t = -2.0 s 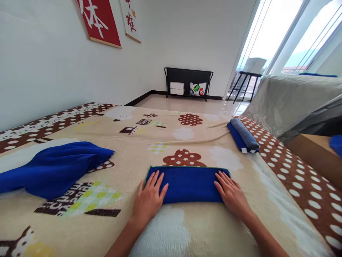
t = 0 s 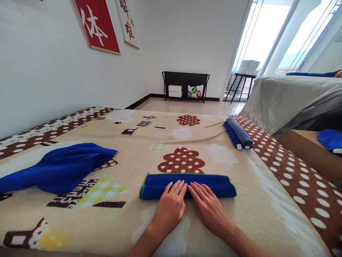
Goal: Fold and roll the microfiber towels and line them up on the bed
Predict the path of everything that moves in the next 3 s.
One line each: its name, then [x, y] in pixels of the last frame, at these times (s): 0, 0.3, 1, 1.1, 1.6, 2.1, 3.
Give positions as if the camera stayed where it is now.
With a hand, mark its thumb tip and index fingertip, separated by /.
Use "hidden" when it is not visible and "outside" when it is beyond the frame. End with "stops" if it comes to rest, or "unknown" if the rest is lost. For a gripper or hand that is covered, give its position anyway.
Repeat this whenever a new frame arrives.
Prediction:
blue microfiber towel with green trim: [188, 185] [188, 185] [188, 188] [188, 197] [187, 193] stops
left hand: [180, 199]/[188, 184] [171, 204]/[178, 188] [144, 198]/[152, 192] [143, 201]/[150, 199] [180, 201]/[186, 187] [142, 202]/[152, 189] [147, 201]/[154, 188]
right hand: [201, 203]/[189, 188] [209, 204]/[199, 189] [232, 196]/[225, 191] [233, 199]/[226, 196] [203, 201]/[191, 186] [235, 198]/[224, 185] [229, 198]/[222, 184]

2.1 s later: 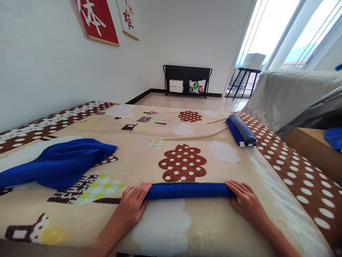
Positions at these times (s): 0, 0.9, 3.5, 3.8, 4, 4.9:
blue microfiber towel with green trim: [188, 191] [188, 189] [209, 100] [211, 118] [213, 120] [216, 126]
right hand: [237, 197]/[226, 184] [231, 196]/[224, 183] [220, 109]/[220, 107] [215, 142]/[215, 138] [219, 144]/[217, 139] [251, 171]/[245, 160]

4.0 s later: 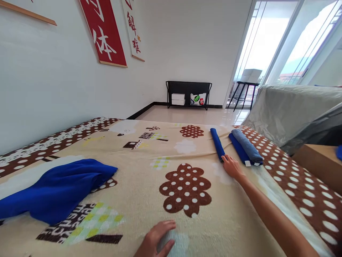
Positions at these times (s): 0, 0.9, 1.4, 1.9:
blue microfiber towel with green trim: [217, 143] [220, 151] stops
blue microfiber towel with white tag: [53, 183] [56, 184] [160, 187] outside
left hand: [167, 237]/[172, 225] [29, 181]/[29, 183] [157, 173]/[158, 173] [211, 241]/[214, 253]
right hand: [224, 163]/[222, 157] [261, 197]/[254, 183] [226, 217]/[218, 198] outside

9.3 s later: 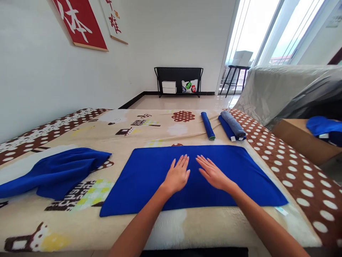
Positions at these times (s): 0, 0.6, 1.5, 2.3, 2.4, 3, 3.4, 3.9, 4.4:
left hand: [186, 170]/[186, 158] [145, 155]/[138, 150] [159, 154]/[157, 148] [190, 152]/[189, 145] [192, 153]/[191, 146] [155, 153]/[153, 147] [161, 152]/[160, 143] [149, 166]/[150, 156] [183, 187]/[183, 171]
right hand: [202, 170]/[198, 159] [233, 153]/[234, 148] [224, 152]/[221, 146] [188, 154]/[189, 147] [187, 155]/[186, 147] [225, 151]/[224, 145] [218, 153]/[217, 146] [241, 164]/[236, 155] [207, 186]/[201, 172]

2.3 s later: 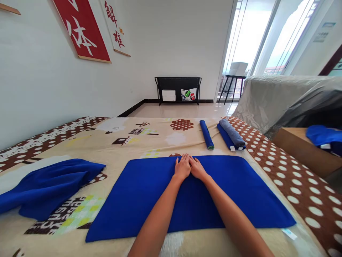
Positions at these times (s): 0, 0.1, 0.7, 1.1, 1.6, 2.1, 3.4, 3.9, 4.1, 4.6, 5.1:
blue microfiber towel with white tag: [190, 193] [190, 193] [190, 193] [190, 193] [190, 193] [190, 193] [190, 193] [190, 193] [189, 191] [191, 187] [162, 155]
left hand: [188, 163]/[187, 155] [190, 164]/[189, 156] [152, 165]/[150, 158] [157, 163]/[157, 154] [145, 179]/[146, 168] [180, 205]/[181, 186] [194, 167]/[194, 159] [191, 157]/[190, 152] [191, 157]/[190, 152] [183, 136]/[182, 134] [108, 104]/[112, 100]
right hand: [187, 165]/[187, 157] [185, 166]/[184, 158] [224, 162]/[223, 155] [218, 164]/[217, 156] [242, 176]/[236, 166] [206, 203]/[200, 186] outside/[187, 228] unknown

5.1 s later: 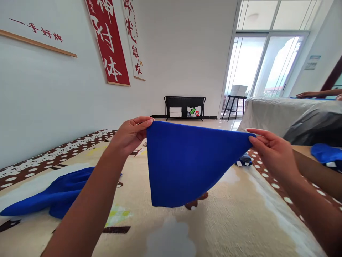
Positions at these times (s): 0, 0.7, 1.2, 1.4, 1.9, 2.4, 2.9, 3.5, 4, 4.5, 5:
blue microfiber towel with white tag: [188, 158] [192, 170] [189, 184] [191, 200] [190, 198] [190, 198] [192, 202] [192, 206] stops
left hand: [155, 123]/[154, 120] [155, 129]/[151, 131] [150, 208]/[150, 208] [151, 242]/[153, 244] [175, 214]/[177, 210] [163, 233]/[162, 222] [160, 242]/[150, 250] [152, 245]/outside [164, 233]/[162, 231] [166, 240]/[166, 215] [189, 229]/[191, 209]
right hand: [250, 138]/[247, 131] [229, 125]/[229, 129] [238, 197]/[235, 194] [241, 233]/[237, 233] [212, 215]/[208, 208] [232, 239]/[229, 225] [235, 236]/[242, 242] [242, 246]/[248, 253] [230, 229]/[227, 218] [226, 233]/[222, 213] [204, 223]/[198, 207]

